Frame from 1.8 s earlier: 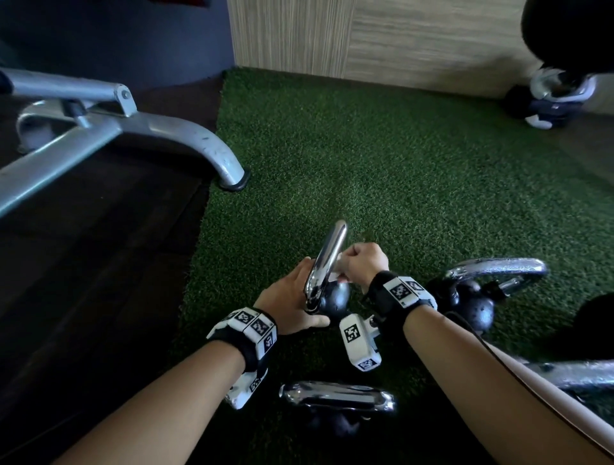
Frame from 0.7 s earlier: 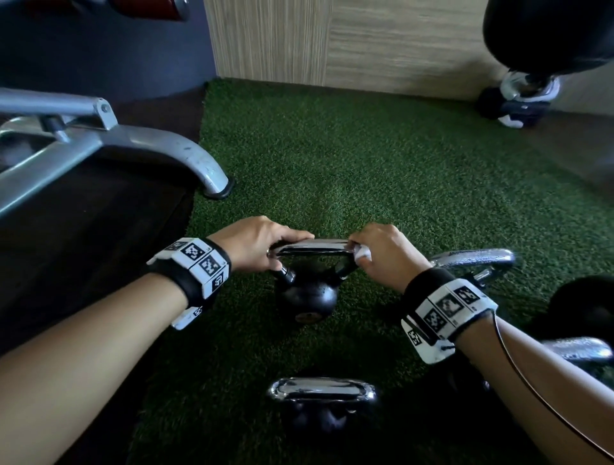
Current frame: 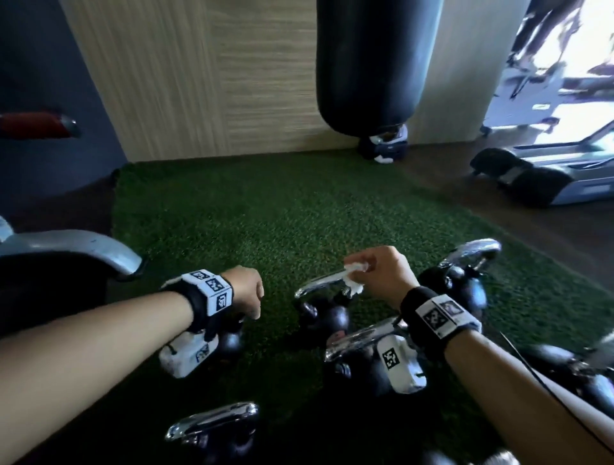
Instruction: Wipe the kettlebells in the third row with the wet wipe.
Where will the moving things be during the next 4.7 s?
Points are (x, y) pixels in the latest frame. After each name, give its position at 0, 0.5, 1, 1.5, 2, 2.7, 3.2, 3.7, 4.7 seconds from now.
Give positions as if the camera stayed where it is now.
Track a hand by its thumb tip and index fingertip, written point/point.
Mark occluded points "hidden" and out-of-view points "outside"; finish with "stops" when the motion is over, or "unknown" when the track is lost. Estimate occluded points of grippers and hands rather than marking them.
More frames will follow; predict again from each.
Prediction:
white wet wipe: (353, 277) (367, 271) (366, 260) (345, 260) (336, 279) (352, 275) (354, 293) (363, 269) (321, 260)
left hand: (257, 317)/(259, 301) (322, 313)/(306, 314) (320, 313)/(313, 316) (326, 327)/(309, 319) (327, 325)/(296, 308) (325, 324)/(294, 309) (330, 324)/(299, 314) (275, 319)/(281, 309) (320, 261)/(318, 254)
right hand: (351, 276)/(346, 264) (366, 274)/(359, 259) (367, 259)/(360, 246) (346, 256)/(338, 248) (337, 270)/(328, 269) (354, 261)/(346, 264) (360, 291)/(356, 287) (367, 271)/(366, 264) (352, 252)/(350, 249)

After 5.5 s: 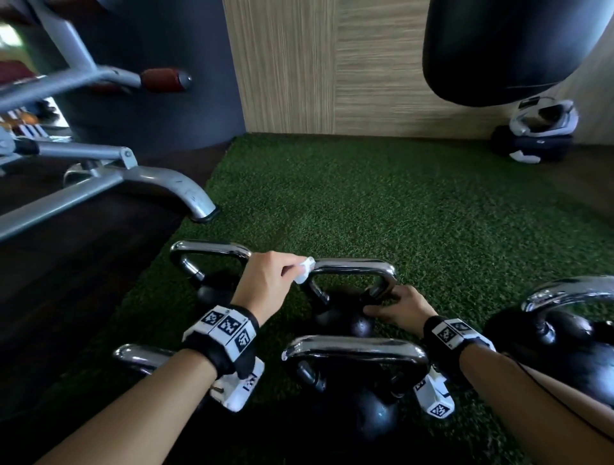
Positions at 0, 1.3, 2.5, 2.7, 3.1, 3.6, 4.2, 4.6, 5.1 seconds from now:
white wet wipe: (304, 269) (329, 272) (337, 256) (342, 266) (348, 298) (349, 326) (334, 269) (354, 246) (372, 250)
left hand: (301, 266)/(304, 257) (333, 267)/(328, 274) (333, 261)/(337, 251) (334, 271)/(337, 262) (342, 298)/(344, 289) (350, 330)/(349, 322) (330, 277)/(329, 266) (350, 250)/(350, 239) (328, 306)/(328, 263)
right hand: (362, 310)/(368, 300) (386, 326)/(375, 323) (358, 311)/(357, 290) (358, 310)/(358, 290) (358, 311)/(359, 293) (356, 312)/(357, 294) (376, 270)/(373, 265) (363, 253)/(353, 239) (375, 252)/(373, 248)

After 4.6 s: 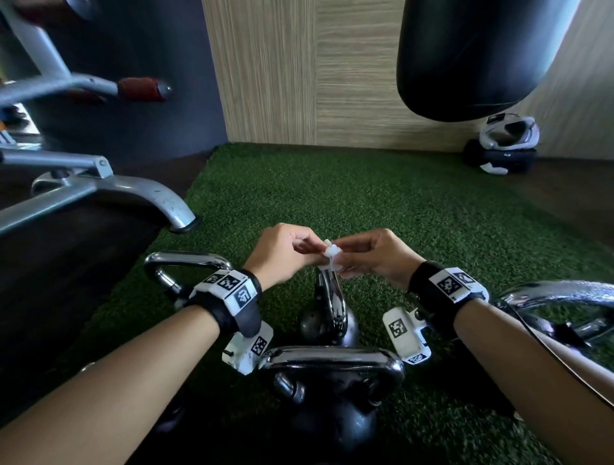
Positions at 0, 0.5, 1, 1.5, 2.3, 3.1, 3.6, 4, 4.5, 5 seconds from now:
white wet wipe: (331, 255) (349, 259) (351, 275) (341, 281) (336, 253) (323, 290) (323, 300) (324, 296) (327, 281) (330, 277)
left hand: (327, 259)/(327, 249) (307, 315)/(307, 272) (352, 339)/(348, 326) (327, 348)/(323, 336) (335, 346)/(333, 301) (336, 328)/(334, 314) (335, 328)/(333, 317) (328, 332)/(328, 319) (330, 333)/(328, 307) (330, 337)/(323, 314)
right hand: (340, 262)/(331, 248) (352, 261)/(350, 257) (349, 277)/(353, 272) (337, 285)/(343, 280) (342, 256)/(338, 248) (321, 291)/(326, 284) (323, 305)/(323, 295) (327, 302)/(317, 292) (326, 286)/(327, 281) (326, 283)/(342, 274)

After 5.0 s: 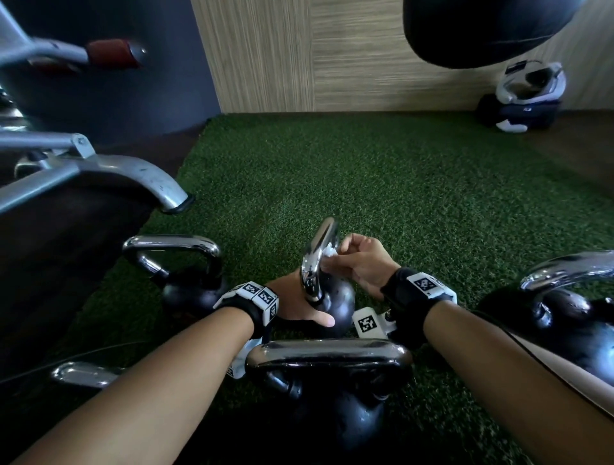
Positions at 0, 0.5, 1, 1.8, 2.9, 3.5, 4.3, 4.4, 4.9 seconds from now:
white wet wipe: (329, 256) (340, 239) (336, 254) (342, 229) (380, 255) (334, 340) (381, 354) (377, 362) (418, 373)
larger black kettlebell with chrome handle: (330, 393) (330, 393) (330, 393) (330, 393) (330, 393) (329, 391) (324, 403) stops
left hand: (331, 321)/(324, 296) (333, 330)/(324, 311) (333, 330)/(322, 314) (327, 293)/(308, 271) (266, 260)/(277, 209) (304, 449)/(298, 368) (312, 460)/(309, 398) (317, 454)/(312, 402) (317, 458)/(311, 407)
right hand: (325, 263)/(342, 252) (336, 243)/(348, 236) (342, 255)/(342, 250) (334, 234)/(321, 230) (380, 258)/(365, 243) (330, 343)/(322, 335) (388, 339)/(392, 351) (387, 333)/(394, 361) (416, 398)/(416, 392)

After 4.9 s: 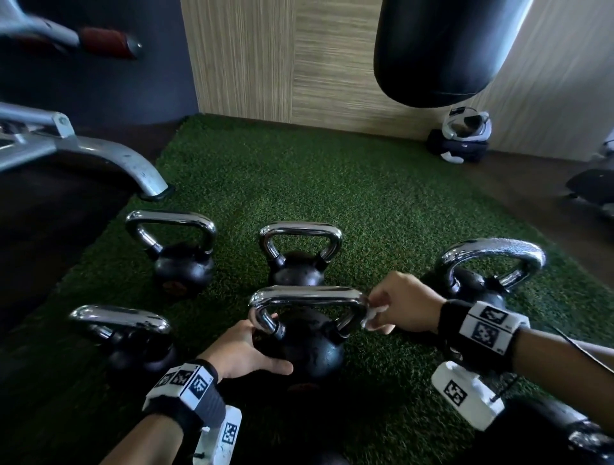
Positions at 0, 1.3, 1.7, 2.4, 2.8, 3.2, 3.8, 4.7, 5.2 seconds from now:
white wet wipe: (371, 314) (324, 289) (288, 279) (290, 288) (257, 293) (244, 310) (254, 327) (296, 273) (305, 279)
left hand: (297, 375)/(293, 342) (319, 270)/(332, 277) (290, 263)/(293, 249) (284, 291)/(292, 281) (248, 297)/(252, 283) (242, 309)/(248, 297) (264, 324)/(262, 318) (296, 266)/(293, 289) (297, 282)/(299, 268)
right hand: (369, 331)/(369, 325) (325, 297)/(330, 248) (368, 320)/(385, 269) (325, 341)/(331, 333) (323, 343)/(328, 322) (325, 342)/(329, 326) (327, 355)/(334, 334) (307, 349)/(315, 313) (308, 348)/(317, 311)

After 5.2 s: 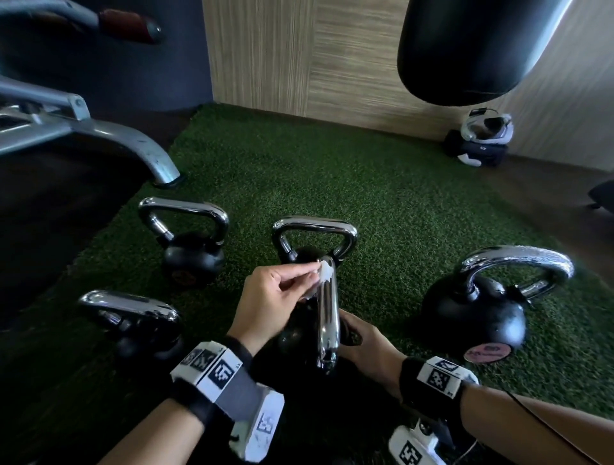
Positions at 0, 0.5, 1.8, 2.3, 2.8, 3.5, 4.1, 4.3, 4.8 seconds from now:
white wet wipe: (320, 276) (315, 325) (310, 272) (340, 266) (335, 289) (334, 277) (324, 262) (319, 256) (304, 274)
larger black kettlebell with chrome handle: (320, 324) (322, 326) (323, 327) (323, 327) (326, 330) (324, 322) (315, 312) (313, 308) (310, 305)
left hand: (313, 279)/(314, 265) (314, 328)/(313, 319) (304, 268)/(299, 265) (322, 241)/(342, 261) (341, 399)/(316, 304) (344, 372)/(324, 300) (323, 359)/(318, 310) (322, 354)/(316, 299) (324, 340)/(318, 295)
right hand: (320, 347)/(328, 309) (321, 349)/(327, 310) (344, 282)/(338, 260) (340, 273)/(342, 253) (331, 295)/(334, 283) (327, 282)/(327, 270) (329, 263)/(322, 249) (320, 262)/(316, 246) (301, 281)/(308, 271)

